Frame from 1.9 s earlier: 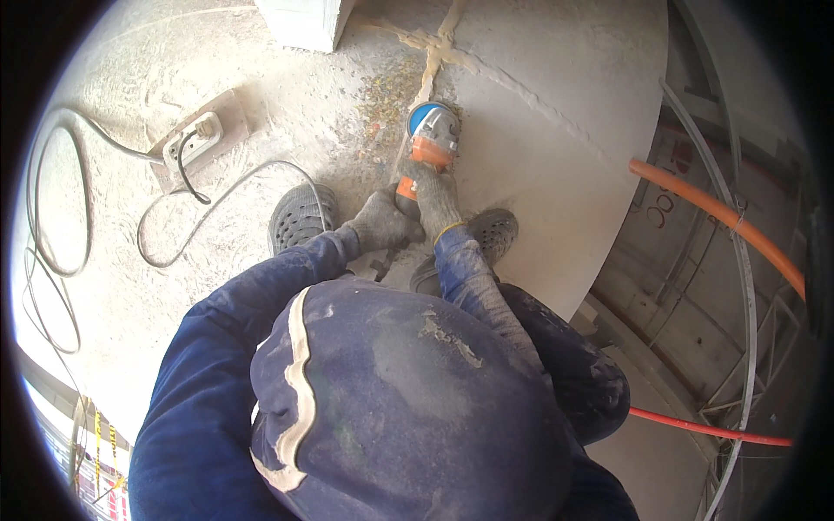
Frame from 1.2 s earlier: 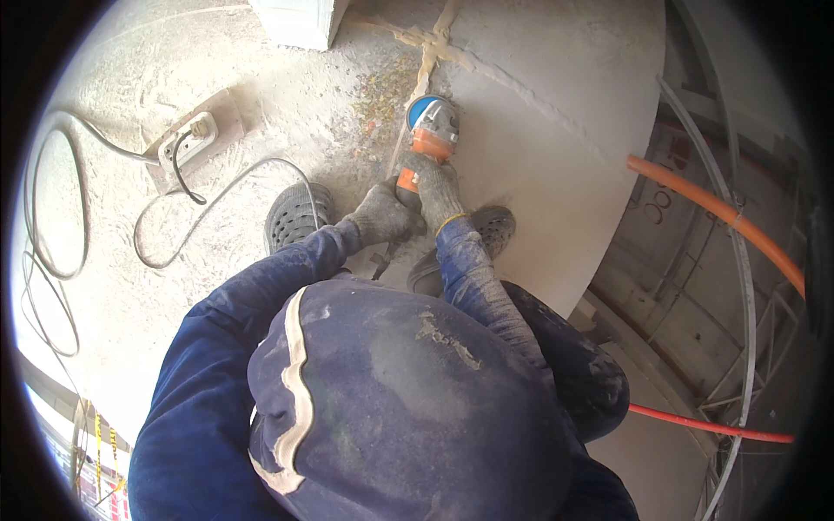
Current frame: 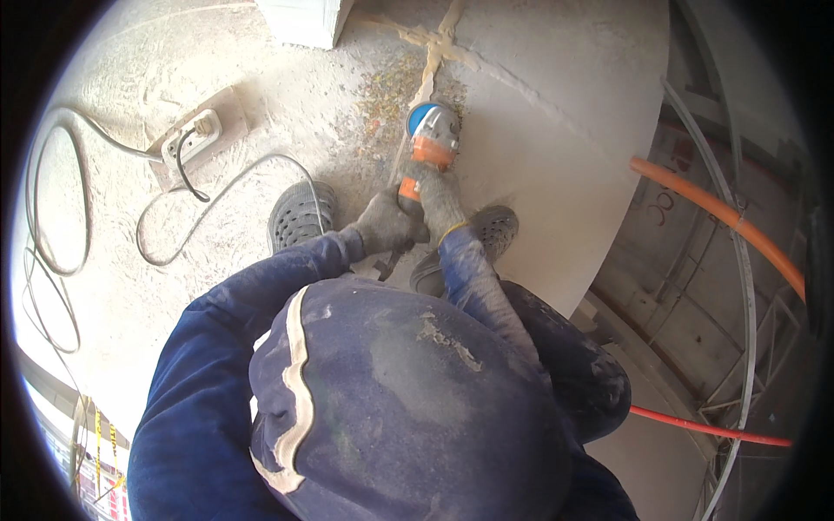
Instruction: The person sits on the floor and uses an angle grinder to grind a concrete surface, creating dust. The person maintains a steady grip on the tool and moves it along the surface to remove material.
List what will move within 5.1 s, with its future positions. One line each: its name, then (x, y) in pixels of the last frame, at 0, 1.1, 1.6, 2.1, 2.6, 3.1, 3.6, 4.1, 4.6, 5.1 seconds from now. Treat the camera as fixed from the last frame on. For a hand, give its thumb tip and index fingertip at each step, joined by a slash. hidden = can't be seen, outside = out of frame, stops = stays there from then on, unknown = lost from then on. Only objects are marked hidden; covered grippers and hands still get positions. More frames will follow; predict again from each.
orange angle grinder with blue disc: (429, 154) (428, 152) (425, 150) (425, 143) (426, 135) (440, 156) (433, 154) (428, 151) stops
left hand: (426, 232)/(423, 206) (423, 233)/(421, 203) (419, 233)/(419, 206) (422, 222)/(420, 199) (421, 214)/(419, 187) (426, 241)/(426, 203) (421, 236)/(423, 203) stops
right hand: (408, 160)/(416, 164) (402, 161)/(415, 163) (397, 159)/(410, 161) (397, 154)/(407, 166) (399, 145)/(407, 160) (418, 164)/(423, 165) (411, 162)/(421, 160) (401, 158)/(414, 158) stops

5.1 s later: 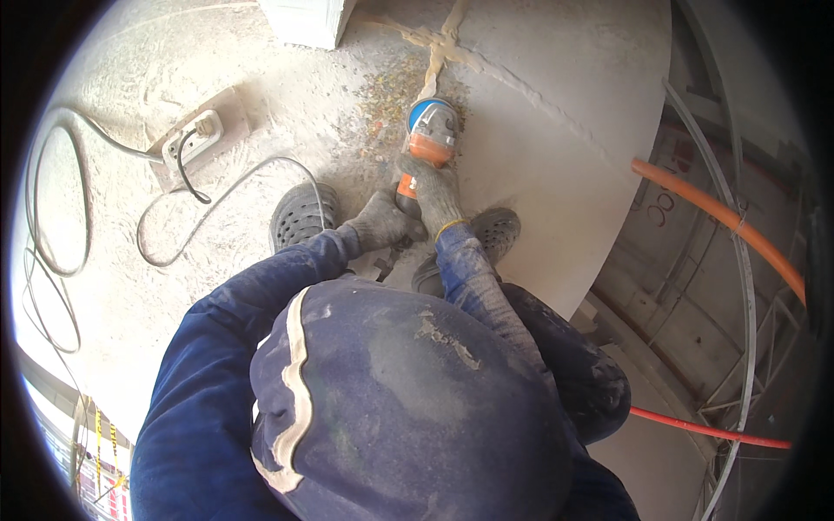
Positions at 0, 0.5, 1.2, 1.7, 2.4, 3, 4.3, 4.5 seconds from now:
orange angle grinder with blue disc: (427, 150) (429, 137) (448, 154) (440, 154) stops
left hand: (420, 233)/(421, 207) (423, 218)/(425, 188) (432, 236)/(437, 201) (428, 236)/(429, 201) stops
right hand: (402, 161)/(414, 162) (405, 147)/(419, 147) (427, 157)/(432, 161) (419, 159)/(424, 161) (418, 162)/(424, 163) (412, 161)/(419, 164) stops

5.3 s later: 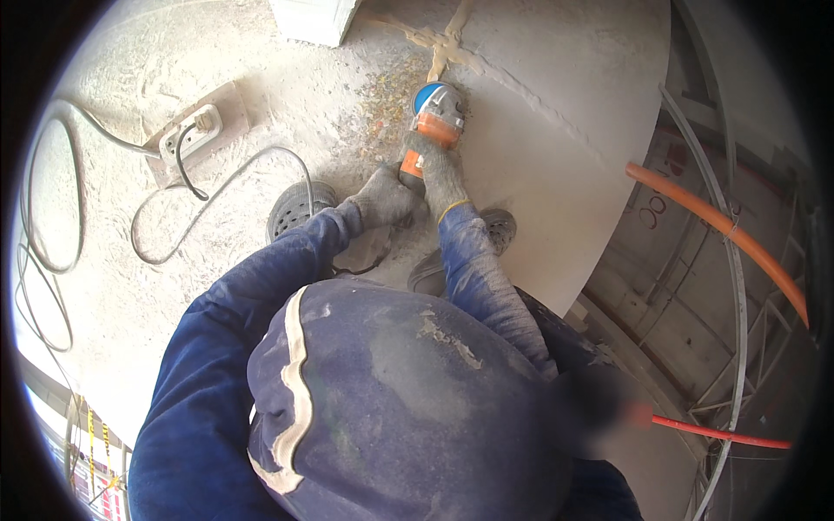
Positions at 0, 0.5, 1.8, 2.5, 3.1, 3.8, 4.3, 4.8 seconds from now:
orange angle grinder with blue disc: (433, 132) (428, 143) (431, 142) (434, 130) (425, 148) (432, 153) (427, 155) (440, 162)
left hand: (421, 211)/(423, 184) (417, 222)/(416, 198) (420, 214)/(416, 191) (423, 205)/(421, 183) (416, 227)/(413, 205) (421, 231)/(418, 201) (416, 233)/(415, 208) (421, 238)/(421, 203)
right hand: (410, 137)/(420, 142) (407, 149)/(414, 152) (408, 148)/(416, 152) (410, 132)/(422, 141) (402, 158)/(413, 158) (410, 161)/(416, 163) (401, 163)/(407, 166) (418, 167)/(423, 169)

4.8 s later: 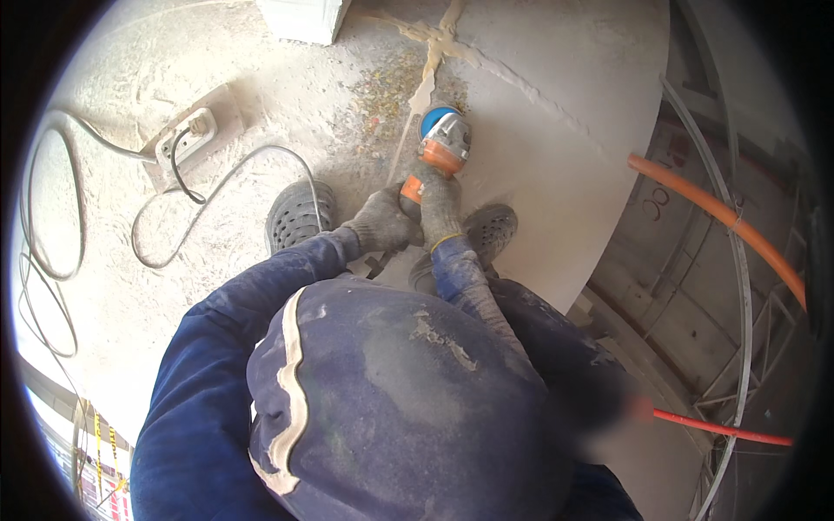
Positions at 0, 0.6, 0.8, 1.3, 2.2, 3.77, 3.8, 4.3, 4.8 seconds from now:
orange angle grinder with blue disc: (438, 158) (428, 144) (429, 138) (429, 142) (426, 135) (428, 147) (426, 146) (440, 157) (431, 147)
left hand: (421, 235)/(420, 200) (415, 223)/(414, 197) (417, 215)/(416, 189) (418, 217)/(417, 194) (418, 212)/(417, 185) (424, 227)/(420, 198) (424, 226)/(419, 198) (425, 235)/(422, 198) (422, 228)/(420, 195)
right hand: (415, 163)/(421, 165) (402, 154)/(410, 156) (404, 148)/(413, 149) (404, 150)/(412, 155) (401, 142)/(409, 153) (402, 156)/(413, 156) (401, 156)/(412, 155) (417, 162)/(422, 164) (409, 154)/(415, 155)

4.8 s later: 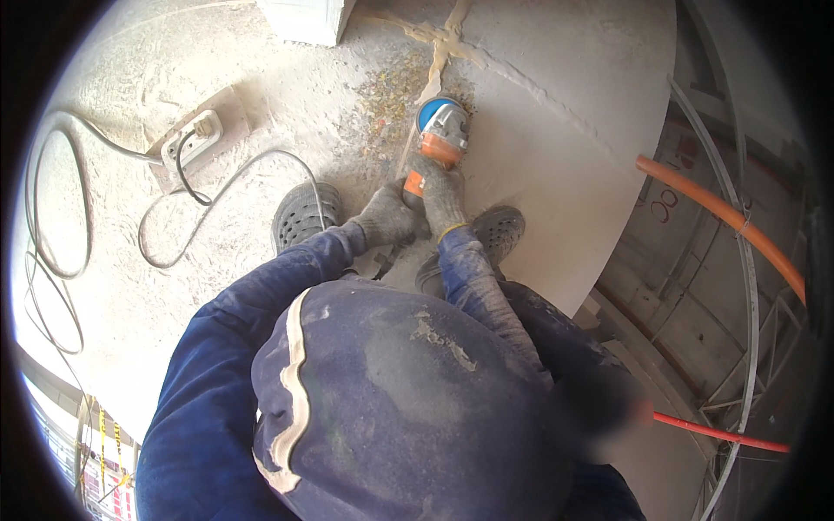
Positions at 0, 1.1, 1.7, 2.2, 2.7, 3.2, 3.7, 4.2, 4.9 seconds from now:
orange angle grinder with blue disc: (438, 148) (451, 153) (437, 131) (440, 132) (439, 134) (438, 136) (453, 143) (444, 151) (442, 149)
left hand: (428, 230)/(427, 197) (430, 229)/(431, 198) (425, 209)/(426, 181) (429, 210)/(431, 177) (428, 214)/(429, 185) (428, 215)/(428, 186) (440, 217)/(437, 194) (434, 229)/(432, 197) (431, 228)/(432, 196)
right hand: (415, 156)/(422, 157) (428, 156)/(432, 161) (412, 138)/(420, 144) (416, 138)/(430, 141) (413, 142)/(424, 145) (413, 143)/(423, 149) (429, 148)/(436, 151) (422, 158)/(430, 158) (419, 154)/(428, 158)

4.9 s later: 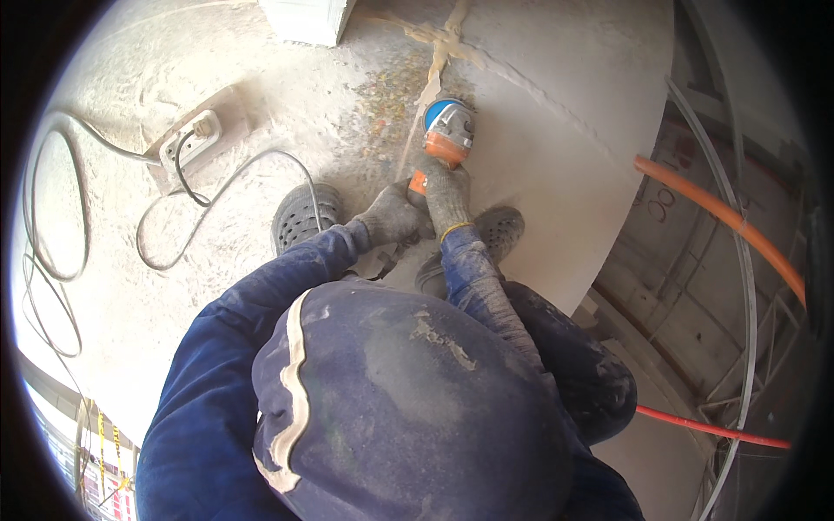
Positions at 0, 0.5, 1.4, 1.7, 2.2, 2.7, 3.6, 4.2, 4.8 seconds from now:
orange angle grinder with blue disc: (442, 150) (443, 153) (446, 135) (456, 141) (457, 141) (450, 133) stops
left hand: (431, 228)/(432, 196) (431, 233)/(430, 204) (444, 208)/(442, 182) (446, 218)/(446, 191) (445, 220)/(447, 196) (446, 207)/(445, 185) (442, 211)/(441, 188) (446, 209)/(445, 183) (448, 206)/(442, 185)
right hand: (419, 154)/(428, 158) (419, 160)/(426, 163) (427, 144)/(436, 149) (434, 152)/(443, 155) (436, 149)/(443, 151) (432, 140)/(441, 143) (430, 141)/(438, 144) (426, 139)/(439, 139) (427, 150)/(441, 148)

